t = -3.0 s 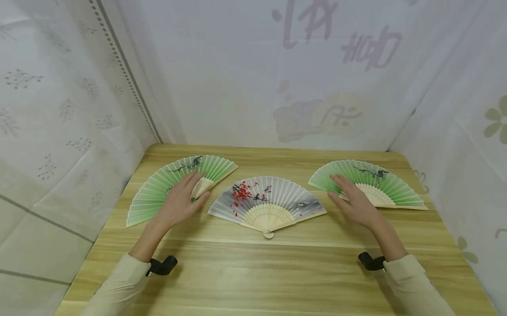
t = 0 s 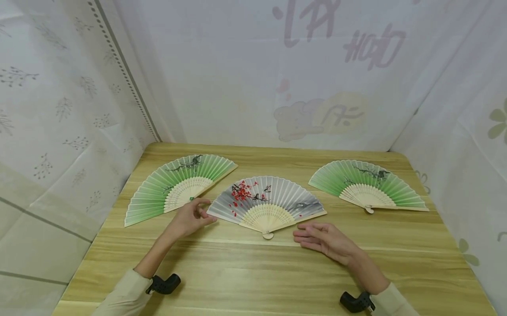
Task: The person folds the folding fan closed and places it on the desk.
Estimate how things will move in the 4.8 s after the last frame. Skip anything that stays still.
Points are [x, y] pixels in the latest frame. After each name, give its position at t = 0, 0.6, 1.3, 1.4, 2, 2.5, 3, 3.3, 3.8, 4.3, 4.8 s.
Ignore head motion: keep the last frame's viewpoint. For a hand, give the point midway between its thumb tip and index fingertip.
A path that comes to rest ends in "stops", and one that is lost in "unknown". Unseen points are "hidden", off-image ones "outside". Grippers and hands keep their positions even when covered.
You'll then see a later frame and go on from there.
white folding fan with red blossoms: [267, 202] [267, 202] [267, 202] [267, 202] [267, 202] [267, 203] [268, 205] [268, 202] [269, 197] [271, 189] [273, 182]
left hand: [205, 212] [205, 211] [206, 212] [207, 212] [206, 212] [205, 214] [205, 216] [205, 215] [204, 209] [205, 201] [207, 195]
right hand: [297, 230] [294, 227] [291, 228] [290, 228] [288, 227] [288, 223] [288, 223] [290, 223] [291, 222] [294, 217] [295, 211]

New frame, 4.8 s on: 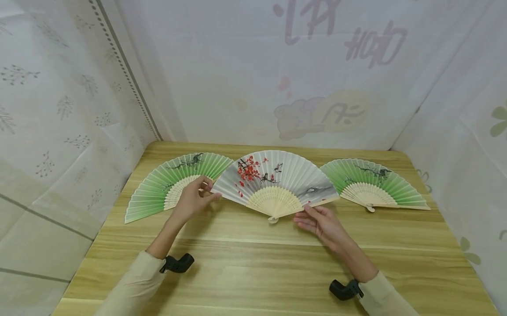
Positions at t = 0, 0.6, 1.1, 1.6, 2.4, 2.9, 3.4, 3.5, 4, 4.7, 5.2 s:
white folding fan with red blossoms: [274, 181] [276, 176] [278, 170] [278, 168] [276, 169] [276, 170] [274, 171] [274, 171] stops
left hand: [208, 194] [211, 188] [212, 181] [213, 178] [212, 176] [212, 176] [212, 175] [212, 175] [214, 174] [218, 170] [219, 170]
right hand: [296, 210] [299, 205] [299, 198] [298, 196] [297, 194] [294, 192] stops

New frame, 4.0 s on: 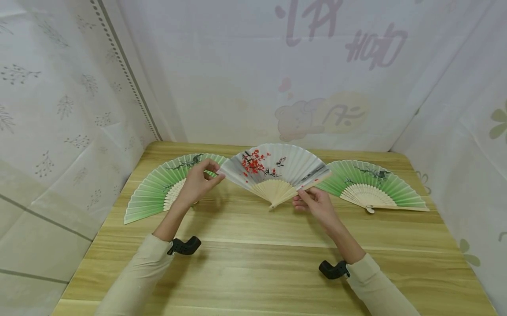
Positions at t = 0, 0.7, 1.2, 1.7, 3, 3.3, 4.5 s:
left hand: [215, 174] [218, 171] [220, 171] [220, 170] [223, 166] [224, 165] [230, 162]
right hand: [292, 193] [290, 194] [290, 194] [288, 193] [284, 192] stops

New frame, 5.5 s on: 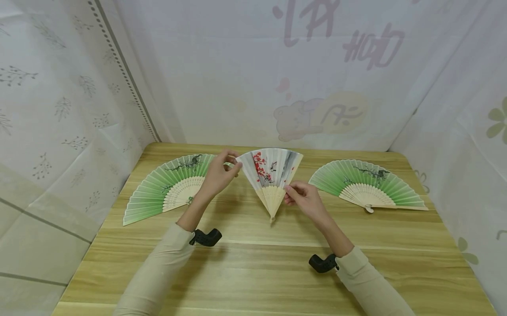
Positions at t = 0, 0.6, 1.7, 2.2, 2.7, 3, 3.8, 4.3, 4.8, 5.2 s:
left hand: [233, 161] [237, 160] [240, 160] [242, 159] [243, 160] stops

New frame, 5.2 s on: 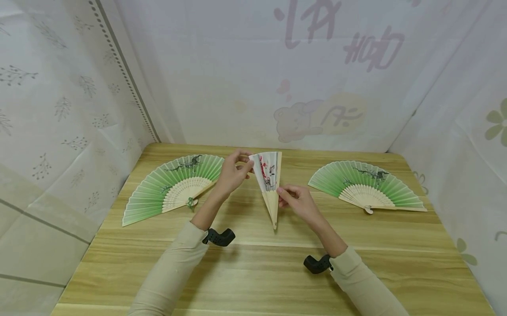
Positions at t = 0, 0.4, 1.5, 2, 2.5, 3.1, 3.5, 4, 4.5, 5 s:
left hand: [246, 160] [247, 159] [249, 160] [250, 161] [256, 165] [256, 165] [256, 165] [256, 167] [257, 166] [259, 171]

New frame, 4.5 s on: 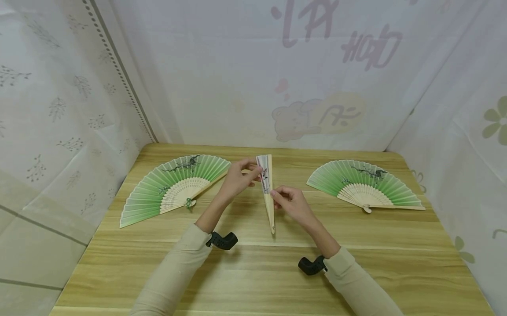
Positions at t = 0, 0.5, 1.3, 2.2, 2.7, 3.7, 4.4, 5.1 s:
white folding fan with red blossoms: [267, 190] [269, 192] [267, 193] [265, 194] [263, 194] [271, 198] [272, 205] [272, 208]
left hand: [255, 166] [257, 171] [256, 171] [256, 172] [256, 173] [263, 195] [264, 203] [263, 207]
right hand: [265, 196] [265, 198] [263, 199] [261, 200] [259, 200] [266, 201] [268, 208] [268, 210]

